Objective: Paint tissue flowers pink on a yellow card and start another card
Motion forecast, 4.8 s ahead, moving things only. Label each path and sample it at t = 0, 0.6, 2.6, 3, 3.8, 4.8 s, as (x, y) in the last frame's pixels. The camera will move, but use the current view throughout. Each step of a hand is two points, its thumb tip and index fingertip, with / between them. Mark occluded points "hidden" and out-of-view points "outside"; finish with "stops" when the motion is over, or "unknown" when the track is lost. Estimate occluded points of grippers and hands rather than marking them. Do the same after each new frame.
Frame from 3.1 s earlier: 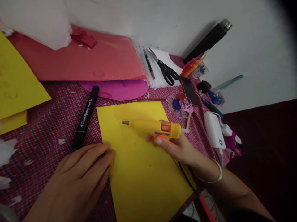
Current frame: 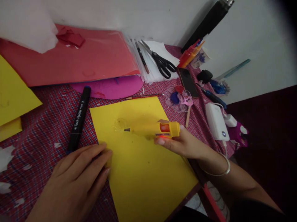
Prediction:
yellow hot glue gun: (155, 129) (154, 129) (231, 100) (223, 111) stops
left hand: (104, 173)/(116, 160) (104, 170)/(113, 155) unknown
right hand: (156, 141)/(158, 139) (152, 141)/(161, 139) (232, 105)/(230, 101) (229, 113)/(227, 110) (139, 138)/(136, 138) (191, 96)/(184, 97)

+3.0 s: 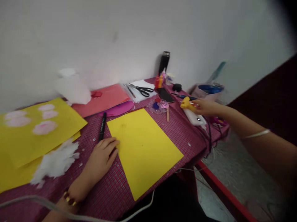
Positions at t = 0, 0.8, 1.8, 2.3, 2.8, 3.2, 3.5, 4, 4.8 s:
flat wooden stick: (168, 113) (168, 113) (168, 113) (169, 115) (153, 112) (136, 125) (136, 126) (134, 128) (134, 121)
small white tissue piece: hidden hidden hidden hidden (41, 172) (111, 136) (115, 135) (116, 134) (114, 129)
left hand: (117, 149)/(120, 143) (70, 186)/(77, 178) unknown
right hand: (192, 104)/(191, 103) (133, 130)/(133, 132) (159, 102)/(158, 104) (169, 115)/(167, 116) (149, 112)/(145, 116) (135, 126)/(131, 128) (136, 128)/(131, 129) (135, 131)/(130, 132) (135, 118)/(131, 122)

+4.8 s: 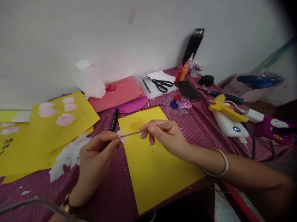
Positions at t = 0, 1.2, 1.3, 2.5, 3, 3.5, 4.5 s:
flat wooden stick: (145, 130) (140, 110) (139, 111) (131, 101) (128, 110) (137, 108) (147, 108)
small white tissue piece: (121, 136) (132, 121) (132, 121) (130, 119) (129, 125) (129, 126) (128, 122)
left hand: (120, 139)/(118, 137) (132, 151)/(136, 151) (133, 151)/(137, 151) (133, 150)/(137, 150) (132, 150)/(136, 150) (124, 129)/(124, 126) (126, 121)/(125, 123)
right hand: (146, 127)/(140, 130) (135, 110)/(136, 116) (133, 111)/(136, 117) (126, 102)/(129, 109) (124, 110)/(126, 116) (132, 108)/(134, 113) (142, 107)/(140, 113)

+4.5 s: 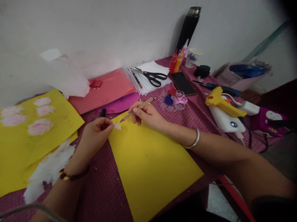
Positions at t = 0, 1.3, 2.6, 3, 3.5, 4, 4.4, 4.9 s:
flat wooden stick: (137, 109) (137, 110) (137, 112) (133, 118) (131, 121) (128, 123) (130, 123) (131, 104)
small white tissue piece: (117, 126) (85, 138) stops
small white tissue piece: hidden hidden (59, 156) (101, 132) (109, 134) (103, 139) (108, 139) (114, 119)
left hand: (115, 124)/(113, 126) (79, 157)/(84, 153) (61, 159)/(61, 160) (104, 133)/(101, 135) (113, 136)/(109, 134) (101, 139)/(103, 134) (108, 142)/(107, 140) (111, 133)/(114, 121)
right hand: (131, 108)/(130, 115) (131, 109)/(131, 114) (129, 111)/(130, 116) (128, 117)/(126, 121) (124, 122)/(123, 125) (123, 122)/(123, 124) (122, 121)/(120, 129) (123, 104)/(122, 109)

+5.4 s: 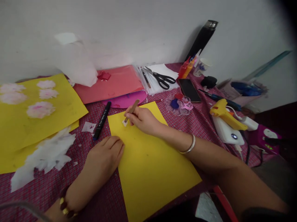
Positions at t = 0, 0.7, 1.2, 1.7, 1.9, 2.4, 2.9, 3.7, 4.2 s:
flat wooden stick: (132, 111) (137, 107) (137, 107) (140, 108) (140, 109) (141, 109) (133, 130) (131, 134) (137, 126)
small white tissue piece: hidden hidden hidden hidden hidden (38, 157) (113, 139) (113, 142) (121, 143)
right hand: (125, 114)/(125, 117) (132, 107)/(133, 111) (130, 108)/(131, 112) (134, 104)/(134, 110) (136, 106)/(136, 111) (137, 108)/(134, 111) (124, 139)/(122, 134) (120, 146)/(126, 141) (123, 135)/(130, 130)

